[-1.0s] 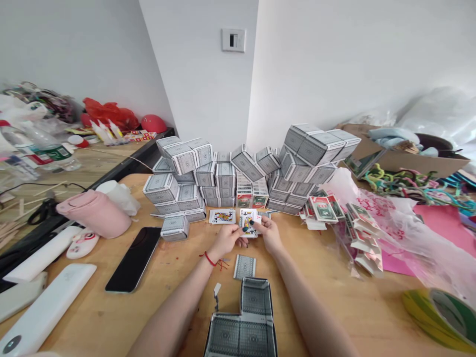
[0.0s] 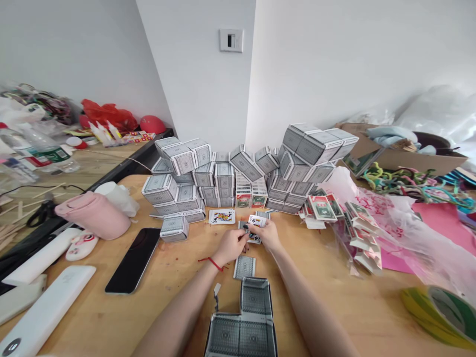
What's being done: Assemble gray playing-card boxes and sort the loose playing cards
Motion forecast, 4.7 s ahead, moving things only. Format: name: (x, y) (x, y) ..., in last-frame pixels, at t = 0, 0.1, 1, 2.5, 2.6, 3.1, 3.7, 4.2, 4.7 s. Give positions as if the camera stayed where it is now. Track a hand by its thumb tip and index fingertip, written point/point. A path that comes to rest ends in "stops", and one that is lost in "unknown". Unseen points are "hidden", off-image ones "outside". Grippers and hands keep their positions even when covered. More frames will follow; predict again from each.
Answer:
face playing cards held together: (254, 229) (255, 229) (255, 228) (241, 224) (241, 223) (243, 225) (246, 225) (245, 227) (239, 223)
left hand: (250, 236)/(248, 247) (250, 236)/(248, 247) (250, 235)/(247, 245) (236, 223)/(231, 235) (237, 224)/(231, 236) (239, 226)/(234, 237) (244, 233)/(242, 242) (242, 231)/(241, 240) (235, 225)/(235, 234)

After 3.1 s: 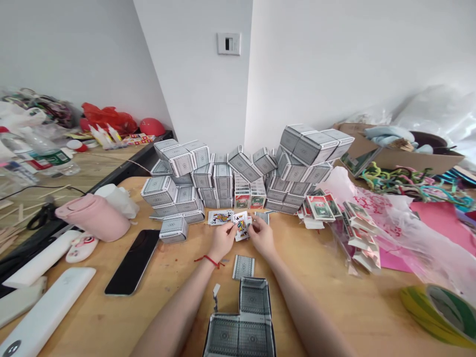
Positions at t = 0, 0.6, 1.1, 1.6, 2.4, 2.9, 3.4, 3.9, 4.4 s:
face playing cards held together: (242, 226) (245, 226) (244, 228) (238, 224) (236, 222) (237, 221) (240, 226) (232, 233) (232, 227)
left hand: (238, 227)/(233, 238) (243, 234)/(241, 243) (241, 232)/(240, 241) (234, 225)/(234, 234) (233, 225)/(234, 234) (232, 223)/(231, 233) (237, 227)/(234, 237) (239, 226)/(241, 224) (235, 222)/(236, 220)
right hand: (248, 226)/(246, 218) (250, 226)/(248, 219) (249, 224)/(247, 223) (246, 226)/(244, 228) (248, 227)/(243, 223) (249, 221)/(245, 227) (246, 227)/(246, 229) (236, 232)/(235, 240) (238, 230)/(236, 234)

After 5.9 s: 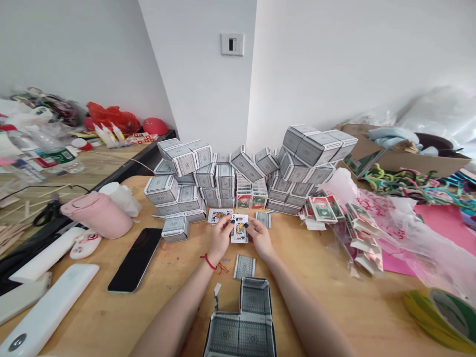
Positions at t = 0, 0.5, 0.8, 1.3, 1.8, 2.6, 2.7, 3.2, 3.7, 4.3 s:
left hand: (233, 224)/(235, 215) (233, 225)/(236, 215) (233, 226)/(236, 215) (233, 227)/(237, 217) (234, 227)/(237, 221) (234, 226)/(239, 226) (234, 227)/(239, 226) (234, 227)/(241, 225) (238, 225)/(241, 226) (240, 228)/(245, 223)
right hand: (246, 227)/(243, 220) (245, 228)/(245, 223) (246, 228)/(246, 224) (246, 227)/(246, 225) (247, 228)/(246, 225) (248, 227)/(250, 226) (248, 226)/(249, 226) (245, 227)/(245, 229) (244, 228)/(245, 230) (241, 229)/(237, 232)

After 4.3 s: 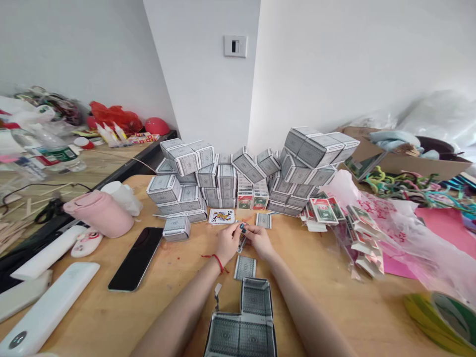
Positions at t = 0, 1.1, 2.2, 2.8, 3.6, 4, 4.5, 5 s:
face playing cards held together: (242, 238) (244, 225) (243, 227) (237, 232) (238, 231) (238, 233) (239, 236) (241, 237)
left hand: (241, 228)/(246, 223) (240, 226)/(234, 215) (235, 225)/(238, 220) (230, 226)/(231, 229) (232, 226)/(236, 222) (231, 227)/(234, 226) (236, 227)/(235, 230) (240, 229)/(241, 231)
right hand: (242, 230)/(238, 233) (253, 221)/(252, 219) (249, 224)/(248, 223) (242, 227)/(241, 227) (244, 227)/(242, 224) (243, 228)/(241, 226) (244, 230)/(244, 228) (242, 229)/(238, 231)

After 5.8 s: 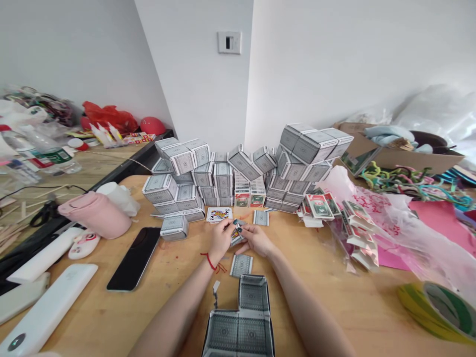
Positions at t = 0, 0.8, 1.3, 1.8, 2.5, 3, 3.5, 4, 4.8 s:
face playing cards held together: (237, 234) (237, 235) (236, 235) (236, 234) (237, 233) (242, 223) stops
right hand: (239, 231)/(237, 234) (237, 234)/(235, 238) (235, 235)/(234, 241) (234, 234)/(235, 241) (235, 232)/(236, 240) (245, 222)/(243, 228) (246, 222)/(246, 243) (246, 220)/(246, 224) (243, 222)/(246, 233)

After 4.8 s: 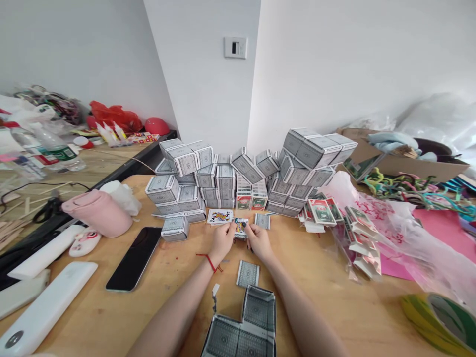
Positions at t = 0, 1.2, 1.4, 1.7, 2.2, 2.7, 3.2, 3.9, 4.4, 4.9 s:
left hand: (236, 224)/(233, 236) (235, 225)/(238, 222) (237, 226)/(238, 219) (237, 227)/(240, 222) (231, 222)/(230, 218) (243, 236)/(242, 237) (241, 237)/(240, 239) (240, 238)/(239, 240) (238, 239)/(239, 242) (242, 240)/(242, 244)
right hand: (245, 225)/(247, 236) (249, 226)/(243, 227) (247, 227)/(242, 227) (246, 227)/(241, 228) (258, 218)/(251, 220) (248, 226)/(251, 226) (249, 224)/(248, 218) (245, 227)/(245, 219) (244, 229)/(245, 222) (245, 230)/(251, 223)

